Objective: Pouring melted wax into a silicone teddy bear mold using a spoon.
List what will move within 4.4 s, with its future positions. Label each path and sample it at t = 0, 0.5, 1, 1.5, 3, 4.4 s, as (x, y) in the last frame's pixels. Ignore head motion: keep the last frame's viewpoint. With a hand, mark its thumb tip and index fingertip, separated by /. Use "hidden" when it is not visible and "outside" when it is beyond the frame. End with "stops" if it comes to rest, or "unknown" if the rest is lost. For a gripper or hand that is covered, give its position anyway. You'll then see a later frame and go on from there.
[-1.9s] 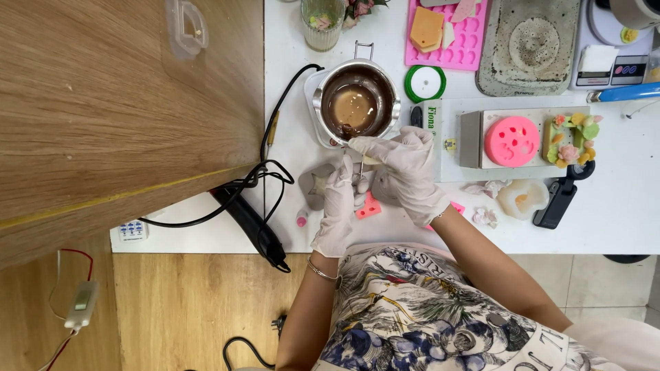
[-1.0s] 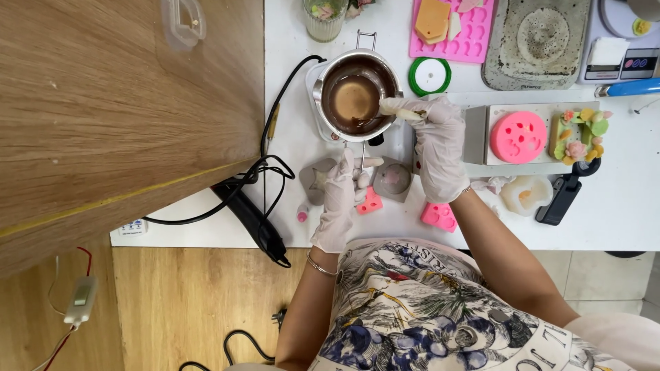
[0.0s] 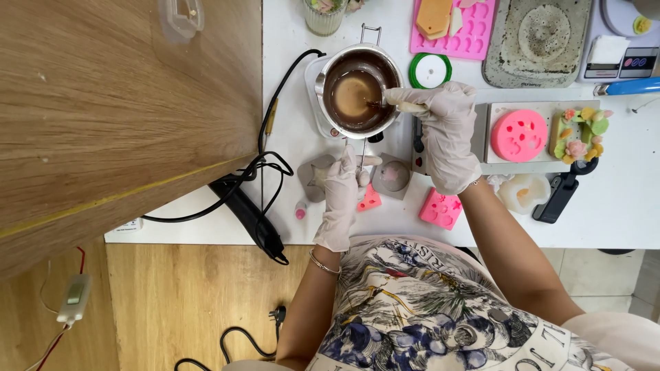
long gold spoon: (393, 104) (390, 121) (413, 102) (403, 108) (392, 111) (387, 109)
right hand: (401, 107)/(395, 90) (397, 124)/(391, 121) (437, 87)/(430, 90) (434, 96)/(417, 100) (420, 98)/(404, 101) (416, 97)/(398, 101)

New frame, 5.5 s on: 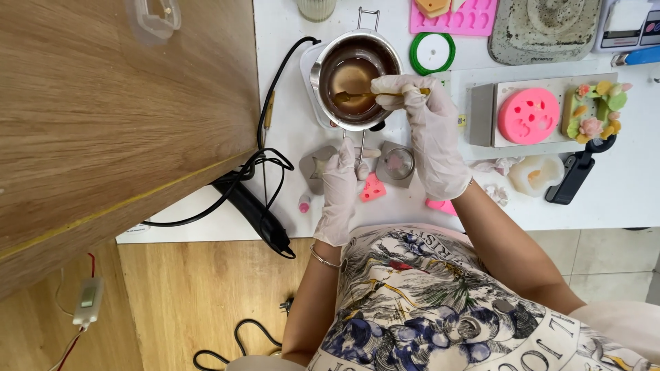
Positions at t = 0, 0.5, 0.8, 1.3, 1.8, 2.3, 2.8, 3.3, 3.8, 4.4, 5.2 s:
long gold spoon: (379, 94) (379, 104) (376, 117) (380, 116) (380, 113) (372, 120) (376, 119) (367, 124) (376, 127) (376, 125) (379, 121)
left hand: (345, 141)/(373, 154) (343, 141)/(367, 155) (342, 141)/(368, 156) (340, 139)/(367, 162) (334, 134)/(356, 167) (330, 132)/(348, 169) (324, 130)/(340, 170) stops
right hand: (410, 85)/(392, 87) (398, 100)/(388, 96) (390, 114)/(380, 113) (394, 117)/(390, 116) (395, 118)/(389, 115) (396, 121)/(381, 120) (393, 122)/(383, 118) (385, 131)/(371, 120) (401, 128)/(381, 126) (401, 126)/(385, 125) (402, 128)/(384, 119)

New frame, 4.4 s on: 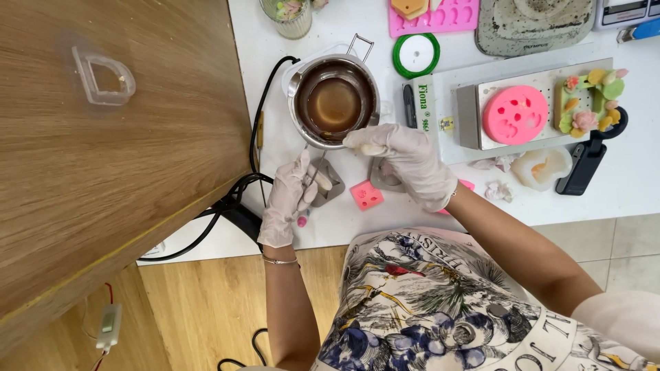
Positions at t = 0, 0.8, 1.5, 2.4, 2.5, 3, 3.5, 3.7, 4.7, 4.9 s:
long gold spoon: (349, 143) (347, 142) (348, 109) (342, 135) (347, 143) (351, 144) (369, 133) (364, 139) (367, 137) (366, 130)
right hand: (373, 142)/(358, 142) (370, 148)/(352, 140) (365, 119)/(353, 110) (363, 146)/(348, 134) (360, 150)/(350, 147) (376, 164)/(353, 146) (371, 145)/(357, 131) (374, 149)/(357, 142) (392, 111)/(375, 132) (393, 107)/(379, 123)

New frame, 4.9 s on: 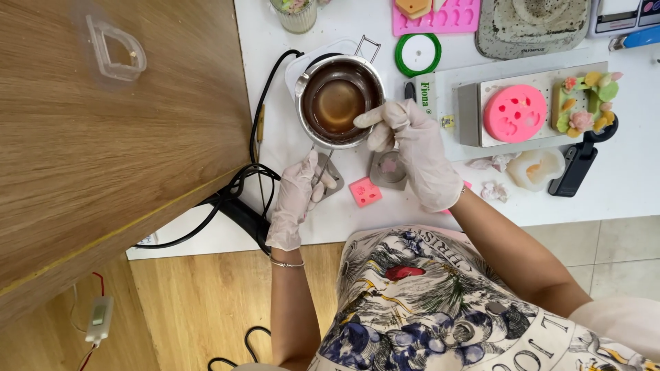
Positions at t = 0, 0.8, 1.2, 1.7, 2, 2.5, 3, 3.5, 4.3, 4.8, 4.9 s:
stainless steel melting pot with wire handle: (341, 101) (332, 96) stops
long gold spoon: (368, 128) (367, 112) (379, 119) (373, 130) (471, 57) outside outside outside (361, 112) (343, 83) (362, 80)
white silicone teddy bear mold: (535, 169) (535, 169) (535, 169) (535, 169) (529, 165) (518, 159) (522, 159) (540, 182) (408, 219) (358, 191) (337, 190)
left hand: (311, 151)/(328, 184) (312, 147)/(334, 176) (304, 153)/(324, 160) (365, 215)/(354, 209) (489, 217)/(478, 179) (510, 190)/(508, 131) (523, 173)/(516, 132) (534, 200)/(523, 150) (414, 238)/(369, 179) (341, 186)/(353, 168) (320, 185)/(332, 166)
right hand: (394, 106)/(380, 121) (393, 96)/(374, 111) (396, 113)/(378, 115) (395, 138)/(374, 127) (571, 51)/(513, 54) outside outside outside (449, 113)/(393, 104) (409, 66)/(369, 75) (421, 53)/(381, 69)

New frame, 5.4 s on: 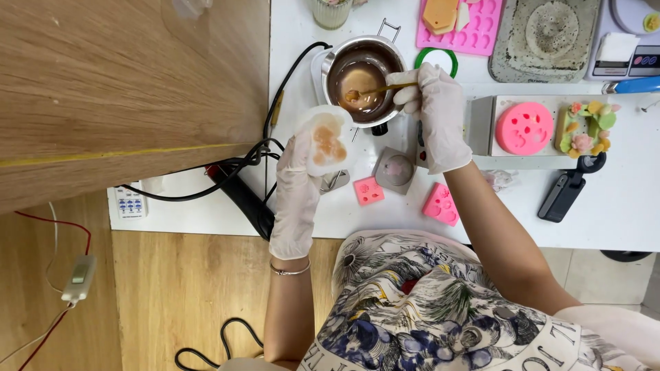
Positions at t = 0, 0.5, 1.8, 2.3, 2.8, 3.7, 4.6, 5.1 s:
long gold spoon: (386, 88) (394, 83) (388, 79) (372, 93) (388, 75) (370, 89) (383, 79) (367, 90)
white silicone teddy bear mold: (325, 140) (320, 123) (312, 123) (333, 110) (319, 119) (330, 111) (311, 117) (323, 112)
left hand: (301, 138)/(318, 126) (297, 116)/(315, 109) (292, 115)/(307, 102) (305, 98)/(327, 90) (292, 108)/(310, 98) (301, 100)/(322, 90) (283, 112)/(298, 102) (294, 102)/(314, 93)
right hand: (427, 63)/(396, 80) (468, 53)/(434, 75) (444, 56)/(409, 70) (437, 77)/(405, 97) (441, 54)/(401, 70) (437, 64)/(398, 86) (432, 56)/(398, 70) (432, 61)/(395, 85)

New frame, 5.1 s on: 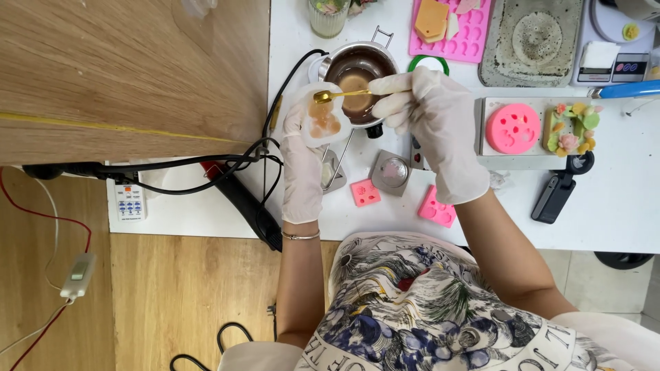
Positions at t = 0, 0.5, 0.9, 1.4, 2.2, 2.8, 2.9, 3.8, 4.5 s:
long gold spoon: (363, 93) (394, 69) (381, 85) (389, 75) (388, 76) (387, 79) (391, 73) (389, 82) (394, 80)
left hand: (294, 106)/(312, 99) (285, 108)/(303, 99) (282, 110)/(297, 97) (285, 111)/(297, 100) (293, 106)/(312, 97) (290, 113)/(303, 103) stops
right hand: (424, 66)/(390, 88) (455, 50)/(415, 65) (426, 61)/(392, 78) (452, 51)/(424, 68) (443, 55)/(407, 70) (444, 58)/(409, 72) (454, 55)/(417, 67) (441, 61)/(404, 76) (459, 60)/(429, 73)

